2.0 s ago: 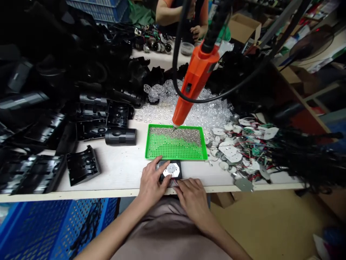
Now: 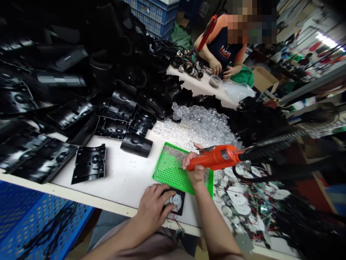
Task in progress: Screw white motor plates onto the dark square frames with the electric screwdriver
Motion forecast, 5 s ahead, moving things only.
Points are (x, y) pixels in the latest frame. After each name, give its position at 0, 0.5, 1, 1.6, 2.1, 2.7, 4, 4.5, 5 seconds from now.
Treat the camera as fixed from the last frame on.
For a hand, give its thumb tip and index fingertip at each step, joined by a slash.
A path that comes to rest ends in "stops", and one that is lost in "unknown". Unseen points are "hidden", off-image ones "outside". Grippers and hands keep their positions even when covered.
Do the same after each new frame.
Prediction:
orange electric screwdriver: (215, 158) (209, 159) (257, 199) (238, 213) (257, 223) (224, 167) (261, 208) (228, 209) (268, 244)
right hand: (199, 167)/(190, 148) (191, 166)/(186, 148) (247, 220)/(220, 168) (215, 223)/(203, 187) (227, 216)/(209, 179) (206, 171)/(201, 155) (243, 221)/(217, 172) (198, 221)/(188, 192) (239, 226)/(221, 186)

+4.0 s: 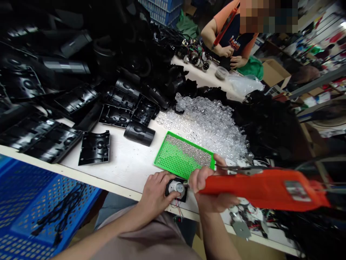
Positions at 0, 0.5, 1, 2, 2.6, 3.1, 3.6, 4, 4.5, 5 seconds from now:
orange electric screwdriver: (259, 189) (225, 191) (264, 222) (279, 174) (222, 199) (275, 222) (237, 160) (236, 162) (269, 201) (238, 200)
right hand: (240, 198)/(218, 156) (196, 199)/(187, 175) (236, 204)/(221, 168) (247, 179)/(231, 146) (215, 215)/(187, 174) (250, 225)/(217, 174) (228, 169)/(212, 149) (225, 171)/(211, 150) (271, 217)/(232, 169) (233, 219)/(207, 176)

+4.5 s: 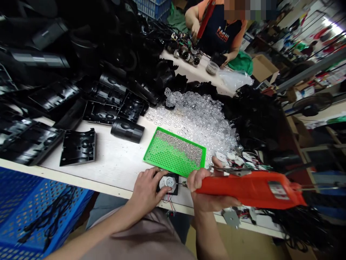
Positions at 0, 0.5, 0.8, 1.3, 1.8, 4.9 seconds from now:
orange electric screwdriver: (249, 188) (221, 190) (252, 195) (262, 199) (274, 220) hidden
left hand: (168, 185)/(167, 173) (167, 186)/(167, 173) (166, 186)/(167, 173) (170, 196)/(171, 194) (164, 194)/(168, 182) unknown
right hand: (250, 205)/(216, 160) (215, 209)/(192, 170) (241, 217)/(209, 168) (257, 237)/(209, 174) (266, 258)/(213, 184) unknown

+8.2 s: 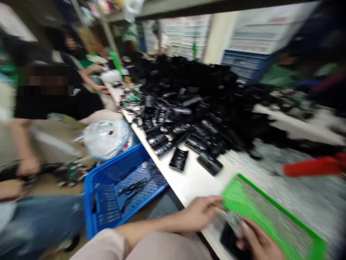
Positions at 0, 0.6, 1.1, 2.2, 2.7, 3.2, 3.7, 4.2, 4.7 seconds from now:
clear plastic lens: (232, 220) (234, 230) (243, 243) (232, 233) hidden hidden hidden hidden (239, 224)
left hand: (223, 211)/(229, 204) (244, 226)/(243, 226) (255, 245)/(250, 242) (230, 238)/(241, 219) unknown

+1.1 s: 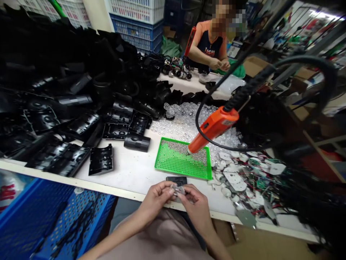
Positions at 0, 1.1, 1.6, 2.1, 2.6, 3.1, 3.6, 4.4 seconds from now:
clear plastic lens: (177, 190) (173, 187) hidden hidden hidden hidden (170, 181) (170, 181)
white motor plate with wires: hidden hidden hidden hidden (246, 167) (250, 159) (235, 168) (196, 176)
left hand: (175, 190)/(177, 187) (169, 195)/(171, 175) unknown
right hand: (178, 194)/(176, 192) (174, 193)/(172, 185) (205, 194)/(201, 184) (295, 181)/(291, 184) outside outside (286, 197)/(281, 183) (204, 206)/(203, 198)

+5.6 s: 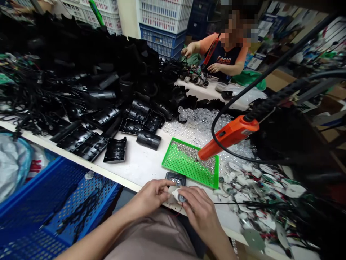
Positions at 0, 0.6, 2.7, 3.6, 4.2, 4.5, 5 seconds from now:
white motor plate with wires: (179, 195) (173, 193) (171, 187) (174, 183) (176, 182) stops
left hand: (170, 195)/(176, 185) (168, 194)/(175, 185) (171, 197)/(172, 175) (169, 185)/(171, 172) stops

